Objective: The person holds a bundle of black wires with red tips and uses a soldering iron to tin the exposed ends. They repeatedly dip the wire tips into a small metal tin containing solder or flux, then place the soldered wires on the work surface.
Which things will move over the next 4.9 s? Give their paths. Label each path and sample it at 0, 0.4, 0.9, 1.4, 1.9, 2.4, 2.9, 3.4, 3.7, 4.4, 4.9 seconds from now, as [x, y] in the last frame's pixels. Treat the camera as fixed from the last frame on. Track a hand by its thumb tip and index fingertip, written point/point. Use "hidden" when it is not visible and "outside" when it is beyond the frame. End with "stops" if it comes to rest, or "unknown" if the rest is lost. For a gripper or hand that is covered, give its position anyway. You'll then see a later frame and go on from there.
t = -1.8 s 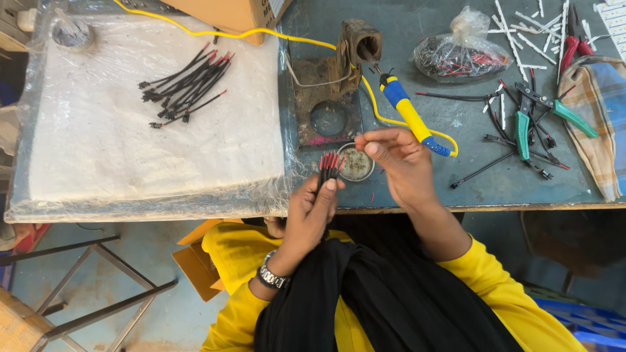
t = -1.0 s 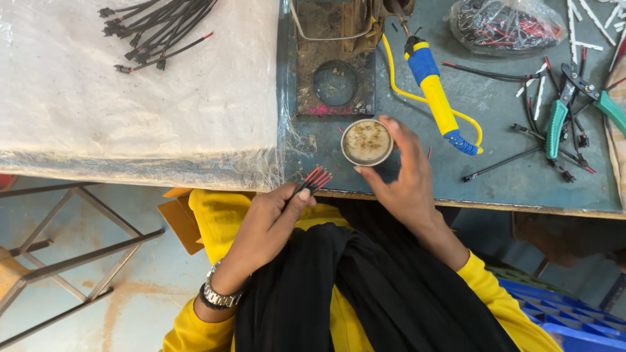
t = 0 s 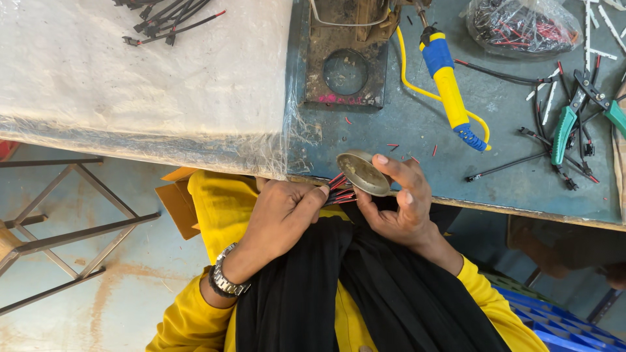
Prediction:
small round metal flux tin: [364, 174] [362, 183] [362, 184] [364, 187] [367, 183] [369, 180] [365, 183] [366, 180] [362, 183] [365, 184] [375, 179]
left hand: [322, 188]/[311, 215] [322, 190]/[315, 218] [326, 191]/[318, 216] [330, 191]/[319, 217] [331, 192]/[319, 219] [333, 191]/[317, 207] [333, 192]/[319, 205] [332, 192]/[320, 206] [334, 193]/[323, 205] [332, 194]/[319, 209] [329, 197]/[314, 210]
right hand: [359, 182]/[406, 191] [360, 187]/[406, 207] [360, 187]/[407, 210] [361, 189]/[408, 213] [366, 186]/[412, 207] [365, 184]/[419, 202] [363, 187]/[409, 206] [364, 183]/[411, 204] [363, 186]/[408, 207] [363, 188]/[416, 206] [370, 186]/[431, 196]

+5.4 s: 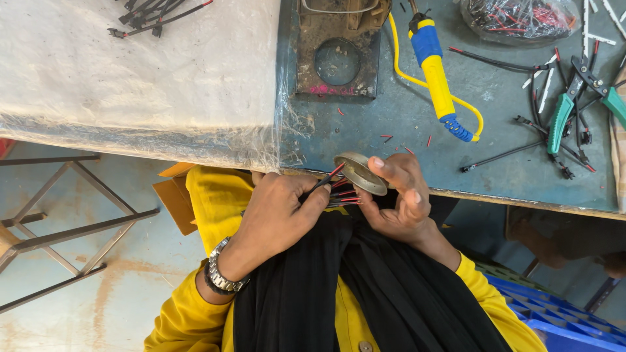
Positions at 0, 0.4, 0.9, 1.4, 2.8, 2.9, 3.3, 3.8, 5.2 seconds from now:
bundle of black wires with red tips: [330, 191] [330, 189] [331, 189] [330, 188] [318, 182] [318, 181] [319, 184] [319, 184] [312, 178]
small round metal flux tin: [361, 174] [359, 174] [360, 173] [364, 170] [365, 167] [363, 169] [360, 179] [358, 177] [380, 163]
left hand: [325, 189]/[313, 203] [324, 187]/[317, 196] [326, 186]/[316, 196] [326, 185]/[313, 196] [319, 183]/[301, 196] [318, 183]/[302, 196] [319, 185]/[303, 198] [321, 184]/[303, 198] [317, 173]/[297, 192]
right hand: [358, 181]/[414, 188] [359, 182]/[415, 190] [358, 182]/[418, 186] [359, 181]/[420, 183] [357, 181]/[425, 176] [357, 180]/[421, 178] [359, 186]/[410, 204] [355, 188]/[415, 198] [368, 180]/[442, 174]

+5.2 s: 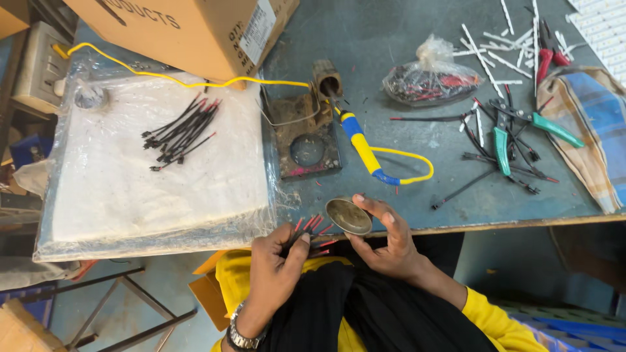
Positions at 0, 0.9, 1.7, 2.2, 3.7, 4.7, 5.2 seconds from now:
bundle of black wires with red tips: [301, 241] [325, 224] [289, 249] [288, 248] [286, 240] [282, 240] [278, 241]
small round metal flux tin: [348, 216] [380, 210] [331, 229] [325, 232] [323, 226] [325, 223] [334, 212]
left hand: [304, 236]/[291, 255] [332, 221]/[318, 237] [295, 250]/[295, 255] [295, 248]/[295, 256] [293, 239]/[302, 239] [291, 238]/[296, 245] [291, 239]/[285, 253]
right hand: [350, 233]/[387, 213] [381, 236]/[409, 185] [335, 247]/[363, 224] [331, 243]/[353, 234] [329, 240]/[351, 224] [332, 238]/[354, 219] [338, 236]/[370, 199]

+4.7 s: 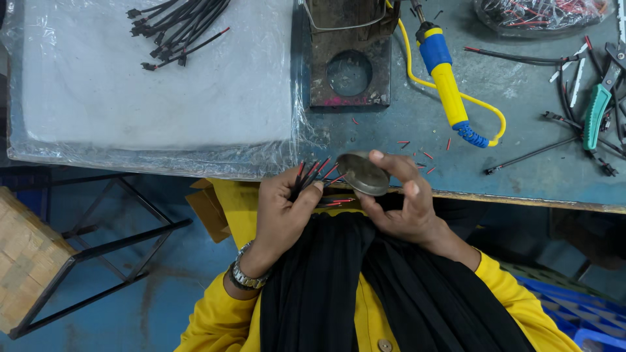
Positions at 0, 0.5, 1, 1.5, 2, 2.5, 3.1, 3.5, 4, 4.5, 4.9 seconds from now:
bundle of black wires with red tips: [306, 184] [301, 184] [306, 184] [308, 182] [310, 181] [314, 182] [303, 175] [302, 171] [301, 174] [311, 170] [315, 183]
small round metal flux tin: [363, 174] [374, 161] [370, 169] [367, 171] [368, 172] [371, 171] [376, 167] [375, 172] [375, 167] [387, 157] [380, 165]
left hand: [317, 183]/[321, 191] [316, 184]/[308, 198] [319, 182]/[311, 196] [322, 176]/[320, 190] [324, 176]/[316, 192] [326, 178]/[320, 190] [320, 177]/[306, 192] [319, 171]/[303, 188] [317, 170]/[307, 188] [331, 165]/[316, 182] [330, 174]/[323, 185]
right hand: [362, 189]/[413, 181] [368, 186]/[433, 157] [366, 190]/[424, 172] [364, 188]/[413, 185] [364, 189]/[412, 189] [366, 187]/[419, 186] [367, 186]/[432, 178] [368, 184]/[434, 184] [370, 182]/[433, 173] [380, 179]/[448, 156] [373, 181]/[435, 175]

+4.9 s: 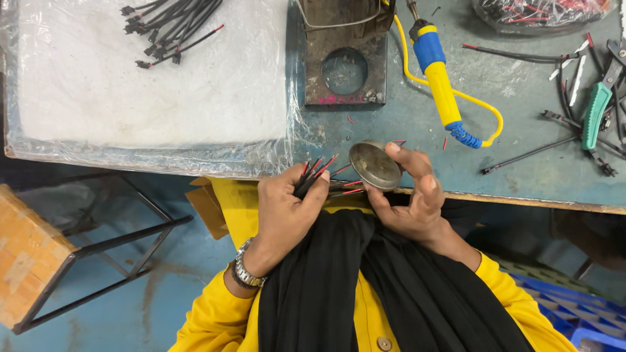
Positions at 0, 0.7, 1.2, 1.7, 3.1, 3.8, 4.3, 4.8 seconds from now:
bundle of black wires with red tips: [309, 183] [306, 213] [314, 224] [318, 221] [301, 209] [301, 194] [306, 190] [308, 190]
small round metal flux tin: [375, 165] [376, 166] [374, 172] [374, 177] [375, 169] [373, 172] [368, 177] [366, 180]
left hand: [324, 174]/[317, 185] [321, 195]/[316, 186] [327, 197]/[320, 190] [331, 200]/[320, 197] [325, 197]/[314, 190] [321, 187]/[309, 195] [324, 186]/[323, 193] [324, 185]/[323, 189]
right hand: [368, 180]/[428, 176] [370, 189]/[438, 169] [367, 194]/[438, 180] [369, 195]/[429, 187] [366, 191]/[436, 170] [365, 192]/[430, 177] [363, 191]/[421, 195] [363, 193]/[415, 200]

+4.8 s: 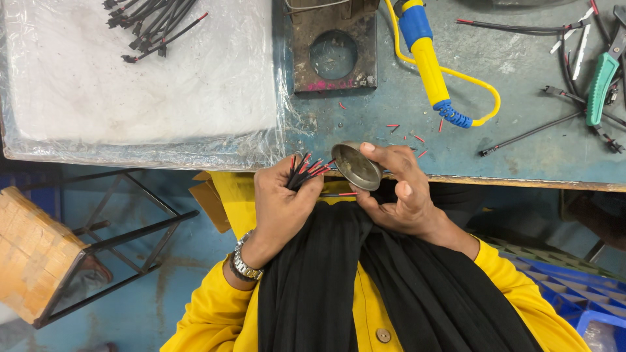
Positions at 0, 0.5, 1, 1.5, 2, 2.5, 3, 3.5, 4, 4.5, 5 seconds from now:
bundle of black wires with red tips: [299, 179] [299, 180] [287, 180] [292, 173] [300, 164] [302, 173] [307, 171] [304, 170] [307, 170] [296, 167] [299, 204]
small round metal flux tin: [356, 166] [354, 168] [357, 166] [362, 161] [370, 149] [360, 157] [361, 158] [363, 157] [363, 156] [367, 152] [372, 149]
left hand: [315, 174]/[315, 178] [315, 176]/[315, 177] [314, 174]/[296, 195] [313, 164]/[307, 170] [320, 161]/[297, 175] [317, 173]/[307, 175] [323, 168]/[305, 176] [322, 170]/[308, 174] [324, 169]/[304, 177] [317, 164]/[313, 167] [316, 182]/[305, 180]
right hand: [357, 181]/[402, 184] [355, 183]/[401, 185] [355, 181]/[409, 179] [358, 182]/[419, 161] [365, 174]/[430, 145] [359, 174]/[410, 165] [359, 174]/[409, 165] [360, 177]/[416, 162] [360, 176]/[420, 161] [364, 174]/[428, 154] [367, 177]/[443, 130]

